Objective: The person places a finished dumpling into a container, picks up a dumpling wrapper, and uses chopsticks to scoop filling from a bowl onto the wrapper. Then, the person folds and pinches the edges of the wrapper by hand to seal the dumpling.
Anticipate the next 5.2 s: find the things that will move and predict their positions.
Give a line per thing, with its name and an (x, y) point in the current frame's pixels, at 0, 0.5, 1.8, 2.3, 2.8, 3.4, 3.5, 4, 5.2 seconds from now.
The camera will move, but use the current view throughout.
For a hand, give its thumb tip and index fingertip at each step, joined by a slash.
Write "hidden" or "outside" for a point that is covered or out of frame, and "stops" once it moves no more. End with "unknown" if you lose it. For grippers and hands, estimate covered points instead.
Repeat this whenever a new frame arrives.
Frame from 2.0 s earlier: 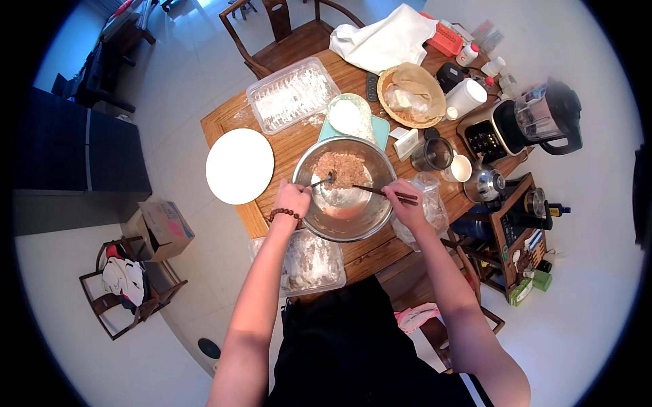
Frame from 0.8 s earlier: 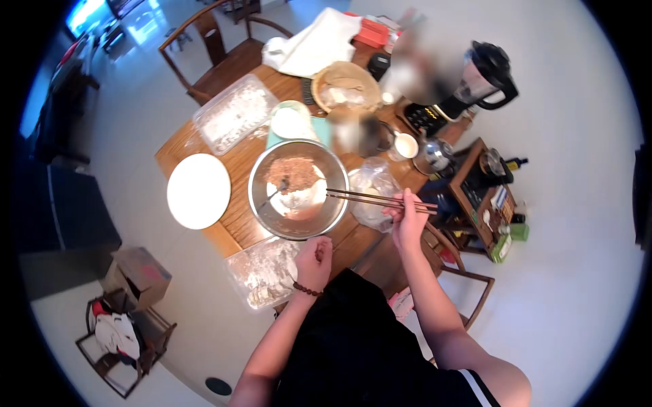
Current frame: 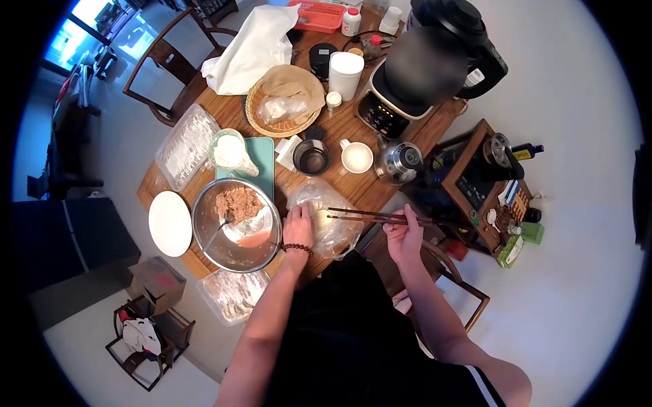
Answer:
pair of dark wooden chopsticks: (378, 217) (379, 204) (332, 195) (262, 210) (250, 220) (261, 212) (258, 212) (218, 282) (224, 301)
round dumpling wrapper: hidden hidden (273, 247) (223, 287) (214, 284) (210, 287) (210, 285) (182, 289) (179, 310)
left hand: (309, 220)/(307, 205) (307, 215)/(309, 205) (259, 247)/(263, 237) (217, 287)/(220, 272) (194, 281)/(210, 268) (191, 284)/(208, 273) (190, 282)/(207, 270) (162, 290)/(178, 271) (158, 310)/(174, 293)
right hand: (410, 207)/(405, 211) (407, 191)/(402, 197) (366, 169)/(364, 174) (269, 195)/(268, 201) (251, 211)/(254, 216) (267, 199)/(266, 207) (268, 199)/(266, 206) (223, 271)/(224, 277) (222, 290)/(220, 293)

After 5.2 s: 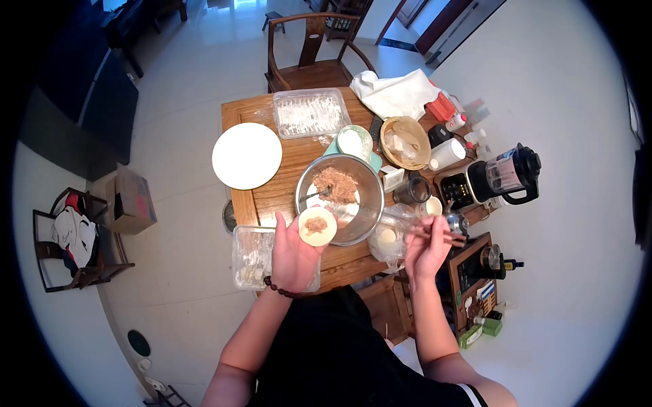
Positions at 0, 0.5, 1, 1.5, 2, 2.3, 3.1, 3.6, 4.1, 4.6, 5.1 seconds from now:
pair of dark wooden chopsticks: (420, 230) (384, 200) (380, 200) (396, 204) (384, 227) (390, 229) (387, 237) (389, 237) (403, 226) (440, 193) (374, 181)
round dumpling wrapper: (317, 227) (319, 224) (324, 223) (317, 216) (323, 219) (324, 224) (322, 231) (324, 229) (341, 219) (353, 211) (349, 229)
left hand: (276, 212)/(321, 207) (281, 209)/(322, 208) (289, 207)/(329, 207) (286, 203)/(321, 202) (288, 203)/(326, 200) (287, 207)/(329, 204) (281, 213)/(326, 210) (284, 212)/(329, 209) (301, 204)/(344, 200) (314, 200)/(351, 192) (315, 224)/(343, 212)
right hand: (440, 217)/(427, 221) (396, 193)/(390, 198) (391, 191)/(384, 198) (419, 199)/(410, 203) (413, 216)/(402, 223) (426, 218)/(414, 226) (423, 224)/(411, 232) (421, 222)/(411, 230) (427, 212)/(420, 222) (460, 182)/(454, 188) (377, 174)/(378, 179)

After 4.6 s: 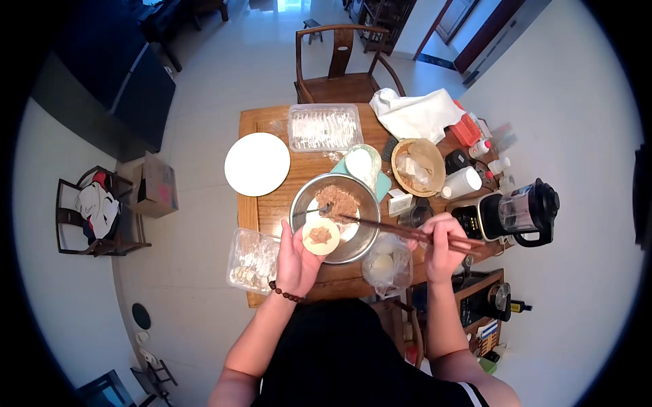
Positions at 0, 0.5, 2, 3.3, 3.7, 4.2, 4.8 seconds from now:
pair of dark wooden chopsticks: (410, 233) (374, 204) (376, 232) (355, 244) stops
round dumpling wrapper: (321, 236) (321, 252) (340, 257) (292, 308) (276, 313) (251, 314) (250, 314)
left hand: (282, 221)/(323, 217) (286, 242)/(319, 234) (308, 247)/(340, 241) (280, 302)/(302, 292) (264, 307)/(284, 299) (244, 301)/(264, 296) (241, 298)/(268, 298)
right hand: (434, 224)/(426, 230) (372, 199)/(373, 203) (381, 251)/(388, 239) (300, 303)/(310, 291) (289, 309)/(293, 297) (268, 340)/(254, 331) (258, 335)/(250, 328)

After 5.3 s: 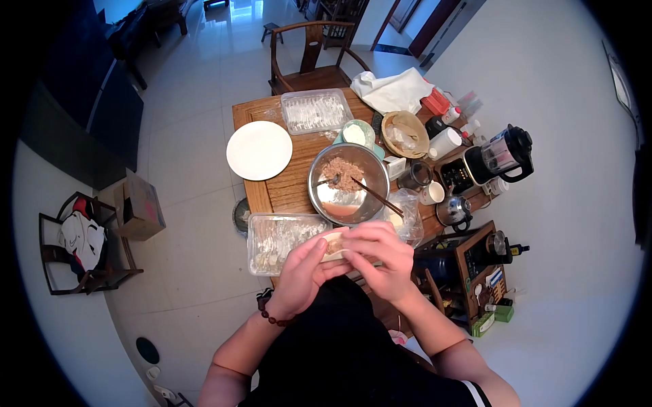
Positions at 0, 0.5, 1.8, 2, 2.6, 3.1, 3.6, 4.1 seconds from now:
round dumpling wrapper: (334, 245) (329, 247) (336, 251) (336, 252) (341, 251) (344, 254) (343, 237) (342, 238)
left hand: (323, 240)/(345, 230) (338, 259)/(327, 216) (325, 250)/(333, 229) (328, 251)/(337, 229) (332, 247)/(339, 228) (336, 253)/(343, 234) (332, 247)/(333, 231) (342, 248)/(340, 231)
right hand: (347, 254)/(348, 245) (341, 251)/(341, 241) (337, 258)/(335, 233) (337, 257)/(334, 242) (341, 251)/(339, 238) (343, 251)/(341, 246) (354, 246)/(359, 219) (354, 244)/(360, 228)

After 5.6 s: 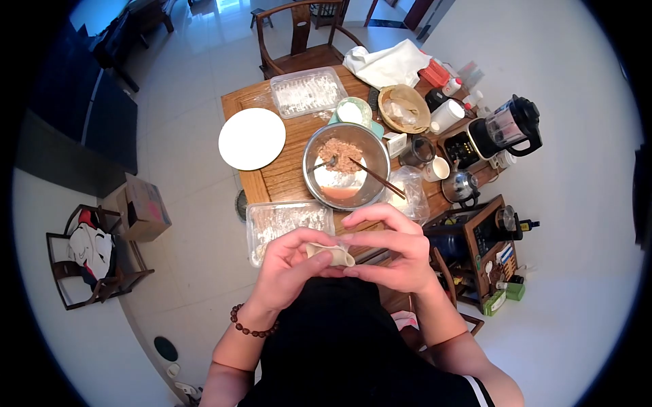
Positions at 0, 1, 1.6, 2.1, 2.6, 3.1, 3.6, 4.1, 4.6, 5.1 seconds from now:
round dumpling wrapper: (330, 254) (334, 257) (327, 244) (336, 239) (387, 199) (401, 190) (414, 191) (408, 188) (408, 184) (408, 177)
left hand: (324, 255)/(332, 244) (335, 265)/(332, 244) (326, 256)/(325, 243) (343, 245)/(336, 224) (394, 217)/(383, 185) (400, 200)/(393, 175) (416, 202)/(411, 183) (410, 196)/(406, 184) (411, 191)/(404, 179) (411, 183)/(405, 172)
right hand: (350, 267)/(345, 236) (343, 260)/(339, 226) (335, 257)/(337, 225) (346, 240)/(347, 227) (395, 188)/(382, 173) (392, 150)/(375, 152) (400, 153)/(382, 158) (398, 153)/(379, 159) (402, 149)/(382, 152) (409, 148)/(388, 147)

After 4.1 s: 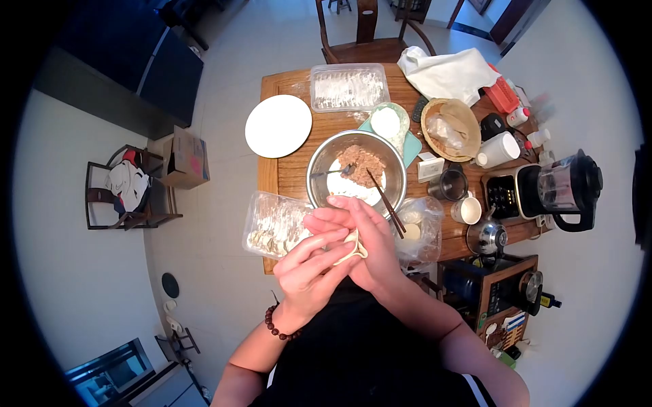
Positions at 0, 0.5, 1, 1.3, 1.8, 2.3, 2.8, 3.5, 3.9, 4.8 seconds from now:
round dumpling wrapper: (352, 247) (351, 243) (354, 236) (356, 236) (362, 242) (359, 248) (361, 243) (348, 250) (303, 251) (237, 275)
left hand: (354, 257)/(349, 242) (354, 252)/(346, 237) (360, 243)/(353, 228) (358, 238)/(351, 231) (349, 262)/(345, 238) (357, 270)/(353, 246) (363, 260)/(355, 244) (347, 262)/(338, 246) (312, 270)/(292, 227) (251, 291)/(255, 266)
right hand: (357, 200)/(329, 201) (363, 196)/(337, 193) (371, 199)/(342, 190) (372, 206)/(348, 191) (354, 199)/(325, 195) (344, 209)/(316, 201) (358, 204)/(334, 194) (351, 215)/(330, 203) (317, 219)/(302, 201) (229, 293)/(224, 276)

